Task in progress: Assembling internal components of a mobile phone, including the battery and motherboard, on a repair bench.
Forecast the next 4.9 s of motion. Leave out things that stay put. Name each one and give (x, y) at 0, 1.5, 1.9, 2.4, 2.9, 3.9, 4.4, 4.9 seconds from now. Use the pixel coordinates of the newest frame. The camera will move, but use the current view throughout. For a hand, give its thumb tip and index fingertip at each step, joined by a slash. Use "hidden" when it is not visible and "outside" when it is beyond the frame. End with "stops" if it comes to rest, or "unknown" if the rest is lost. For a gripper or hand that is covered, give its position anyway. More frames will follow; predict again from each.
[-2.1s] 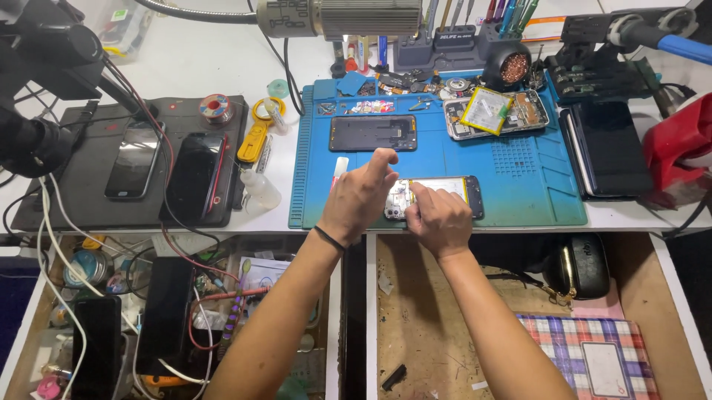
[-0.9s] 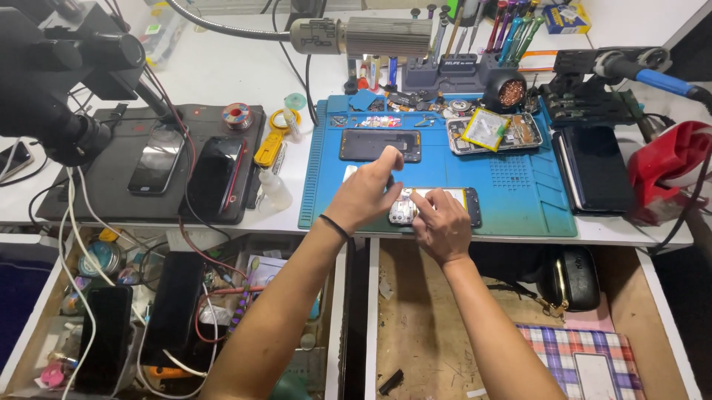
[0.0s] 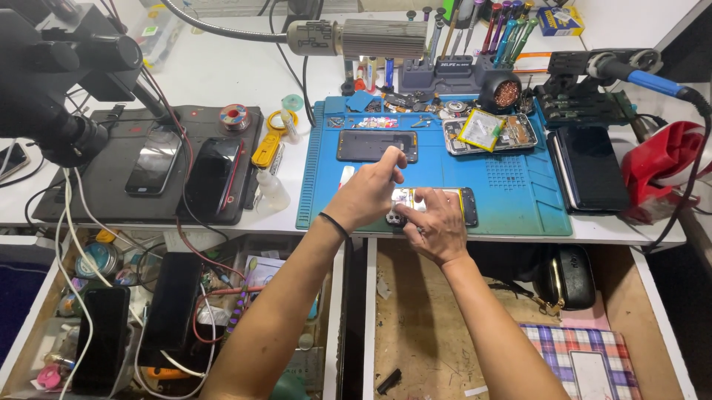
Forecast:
small precision screwdriver: hidden hidden (395, 168) (397, 171) (373, 192) (325, 233) (314, 239) (304, 238)
left hand: (387, 187)/(404, 170) (391, 187)/(401, 171) (389, 173)/(400, 160) (400, 178)/(408, 161) (389, 170)/(400, 156) (332, 233)/(314, 220) (325, 240)/(305, 224) (314, 239)/(295, 223)
right hand: (412, 221)/(397, 209) (412, 222)/(396, 208) (411, 222)/(396, 208) (406, 202)/(410, 192) (404, 204)/(412, 208) (406, 205)/(415, 210) (407, 173)/(413, 172) (410, 135)/(410, 124)

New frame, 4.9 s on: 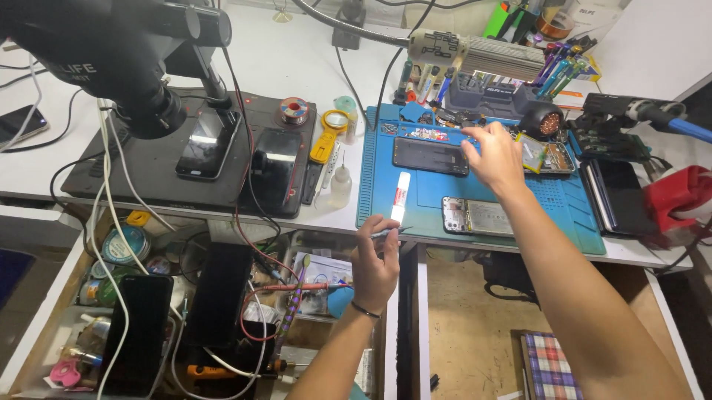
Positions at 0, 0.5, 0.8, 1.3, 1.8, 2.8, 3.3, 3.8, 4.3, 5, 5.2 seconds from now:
small precision screwdriver: (386, 232) (389, 234) (390, 232) (393, 231) (393, 228) (411, 231) (406, 230) (436, 221) (477, 208) (479, 208) hidden
left hand: (395, 234)/(380, 217) (401, 236)/(387, 217) (399, 233)/(384, 213) (399, 231)/(384, 211) (399, 229)/(381, 210) (413, 239)/(397, 217) (409, 238)/(391, 217) (441, 229)/(429, 209) (485, 211)/(484, 194) (485, 209)/(491, 195) (491, 211)/(505, 199)
right hand: (464, 147)/(463, 136) (482, 205)/(480, 193) (478, 208)/(479, 198) (483, 209)/(481, 199) (484, 202)/(477, 192) (486, 209)/(482, 209) (486, 208)/(478, 207) (490, 209)/(483, 211) stops

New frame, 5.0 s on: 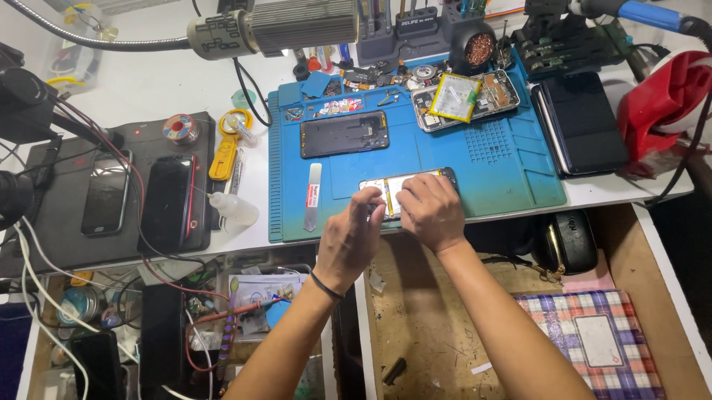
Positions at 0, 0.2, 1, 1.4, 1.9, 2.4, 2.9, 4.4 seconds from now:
small precision screwdriver: (370, 210) hidden hidden hidden (399, 212) hidden hidden (363, 198)
left hand: (380, 208)/(379, 192) (386, 210)/(395, 195) (394, 197)/(388, 191) (388, 209)/(397, 204) (390, 208)/(395, 200) (402, 194)/(380, 191) (402, 201)/(382, 189) (370, 205)/(373, 188)

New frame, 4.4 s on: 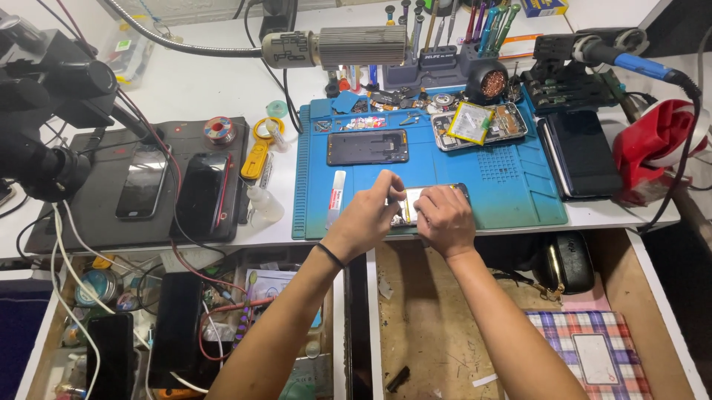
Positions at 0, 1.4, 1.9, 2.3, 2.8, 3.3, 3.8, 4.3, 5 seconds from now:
opened phone with exposed battery: (424, 206) (424, 206) (424, 206) (424, 206) (424, 206) (424, 206) (421, 205) (420, 196) (418, 258)
small precision screwdriver: (390, 199) (320, 210) (358, 260) (335, 251) (302, 223) (315, 195) (325, 203) stops
left hand: (394, 208)/(399, 192) (318, 204)/(306, 190) (356, 263)/(361, 249) (334, 256)/(335, 238) (299, 250)/(293, 207) (309, 219)/(309, 193) (339, 255)/(349, 242) (368, 272)/(380, 259) (403, 272)/(409, 261)
right hand: (428, 207)/(421, 210) (412, 203)/(424, 213) (412, 190)/(413, 191) (368, 150)/(372, 147) (406, 215)/(412, 172) (424, 232)/(425, 184) (422, 232)/(423, 184) (409, 217)/(423, 187) (420, 254)/(414, 244)

